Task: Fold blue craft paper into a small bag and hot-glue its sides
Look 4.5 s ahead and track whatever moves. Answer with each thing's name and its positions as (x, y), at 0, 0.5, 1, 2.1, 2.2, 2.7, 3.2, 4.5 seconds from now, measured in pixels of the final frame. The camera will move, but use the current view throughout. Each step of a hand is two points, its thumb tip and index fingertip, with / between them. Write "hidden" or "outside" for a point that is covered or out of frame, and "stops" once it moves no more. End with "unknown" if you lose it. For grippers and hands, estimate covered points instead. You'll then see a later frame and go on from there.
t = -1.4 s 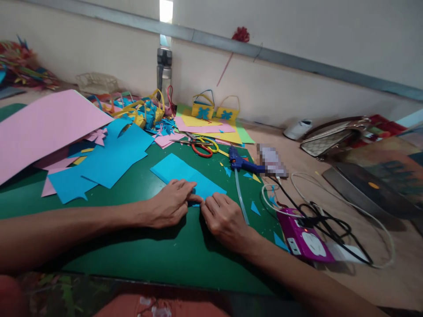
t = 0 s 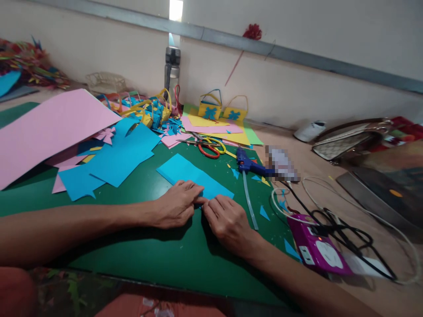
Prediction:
left hand: (190, 205)/(202, 200) (191, 206)/(203, 201) (192, 207)/(203, 203) (191, 209)/(208, 199) (193, 212)/(210, 200) (202, 229)/(212, 216) (204, 233)/(211, 215) (205, 235)/(213, 214)
right hand: (207, 207)/(206, 211) (205, 208)/(204, 211) (204, 208)/(202, 212) (211, 206)/(212, 215) (218, 202)/(222, 215) (219, 208)/(223, 220) (226, 203)/(230, 213) (219, 205)/(223, 217)

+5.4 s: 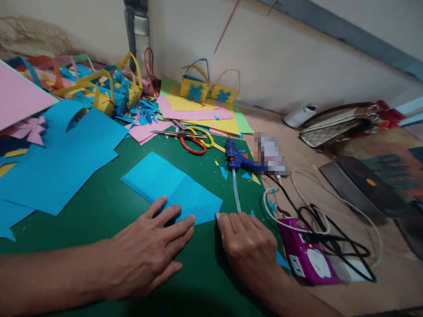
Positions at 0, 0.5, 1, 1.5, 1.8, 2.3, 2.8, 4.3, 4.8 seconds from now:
folded blue craft paper: (173, 189) (173, 190) (174, 190) (173, 191) (175, 190) (176, 195) (176, 196) (164, 200) (163, 202)
left hand: (185, 267)/(194, 233) (185, 266)/(195, 233) (184, 266)/(195, 233) (184, 268)/(196, 235) (183, 268)/(196, 235) (179, 259)/(202, 239) (177, 255)/(205, 239) (194, 252)/(207, 224) (202, 200)/(209, 195)
right hand: (220, 216)/(222, 229) (208, 222)/(212, 233) (213, 218)/(220, 232) (226, 223)/(219, 231) (232, 219)/(224, 227) (211, 233)/(206, 222) (217, 232)/(214, 223) (234, 237)/(224, 216) (215, 251)/(208, 240)

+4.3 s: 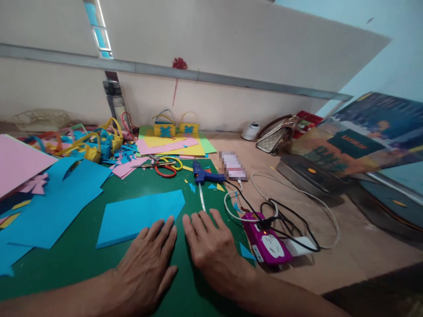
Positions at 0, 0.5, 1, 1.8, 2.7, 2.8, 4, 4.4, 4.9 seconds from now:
folded blue craft paper: (140, 217) (141, 221) (153, 239) (150, 221) (150, 221) (151, 219) stops
left hand: (170, 261)/(178, 231) (174, 213)/(181, 207) (173, 198)/(181, 197) (147, 267)/(152, 264) (143, 263)/(147, 268) (145, 258)/(144, 267) (145, 243)/(139, 253) (145, 241)/(137, 252) (144, 241)/(139, 247)
right hand: (191, 231)/(183, 217) (183, 251)/(178, 244) (181, 243)/(176, 236) (161, 261)/(158, 259) (166, 245)/(158, 254) (167, 244)/(158, 253) (162, 261)/(154, 252) (161, 259)/(155, 251) (161, 255)/(154, 250)

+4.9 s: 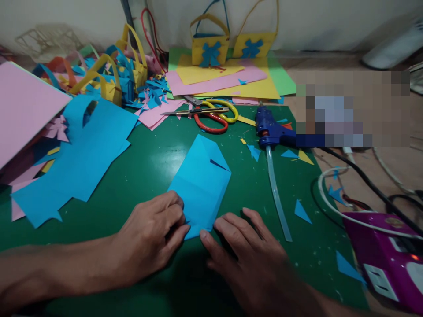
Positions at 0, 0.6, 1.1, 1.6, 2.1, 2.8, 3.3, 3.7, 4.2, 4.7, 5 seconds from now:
folded blue craft paper: (197, 191) (193, 193) (192, 192) (192, 192) (192, 192) (194, 191) (193, 194) (195, 194) (188, 203) (190, 197) (190, 194)
left hand: (186, 222)/(181, 229) (191, 271)/(190, 238) (189, 283)/(192, 246) (187, 275)/(192, 242) (187, 275)/(199, 236) (194, 297)/(201, 232) (197, 316)/(199, 237) (199, 311)/(200, 241) (163, 291)/(165, 251) (180, 273)/(193, 230) (188, 277)/(201, 228)
right hand: (214, 254)/(200, 235) (214, 252)/(199, 232) (214, 253)/(198, 232) (215, 254)/(198, 230) (215, 258)/(203, 237) (216, 250)/(204, 233) (210, 255)/(204, 236) (208, 254)/(204, 235) (208, 254)/(204, 236) (218, 245)/(213, 230) (225, 230)/(216, 218)

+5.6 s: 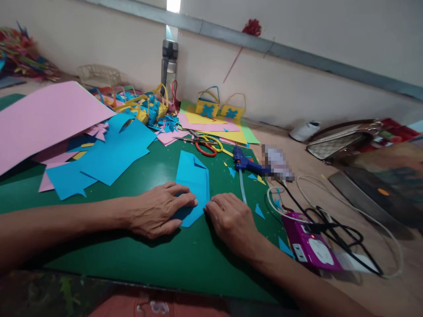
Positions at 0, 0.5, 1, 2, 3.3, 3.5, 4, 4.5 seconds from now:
left hand: (180, 221)/(196, 206) (180, 215)/(196, 203) (179, 214)/(197, 201) (179, 244)/(198, 225) stops
right hand: (207, 205)/(210, 212) (204, 212)/(205, 220) (193, 227)/(190, 230) (205, 210)/(209, 215) (214, 205)/(216, 215) (217, 200)/(222, 213) (213, 206)/(214, 213) (212, 207)/(214, 215)

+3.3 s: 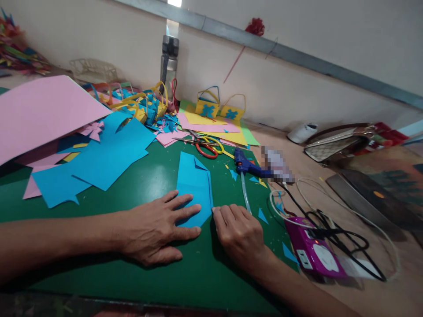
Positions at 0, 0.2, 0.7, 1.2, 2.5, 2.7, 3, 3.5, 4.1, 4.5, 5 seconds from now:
folded blue craft paper: (194, 191) (194, 192) (194, 191) (194, 192) (194, 192) (195, 192) (197, 195) (201, 193) (213, 205) (206, 200) (206, 204)
left hand: (180, 257)/(201, 234) (180, 256)/(202, 234) (181, 257)/(202, 234) (180, 256)/(200, 233) (179, 254)/(202, 223) (180, 254)/(199, 235) (186, 247)/(188, 241) (194, 235)/(201, 227) (191, 223)/(196, 217) (187, 217)/(178, 226) (188, 225)/(190, 220)
right hand: (217, 211)/(219, 221) (220, 206)/(225, 220) (216, 212)/(217, 219) (216, 214)/(217, 222) (191, 256)/(187, 249) (201, 239)/(197, 234) (218, 213)/(208, 204) (209, 214)/(208, 211) (196, 233)/(195, 229) (200, 229)/(195, 222) (203, 226)/(204, 229)

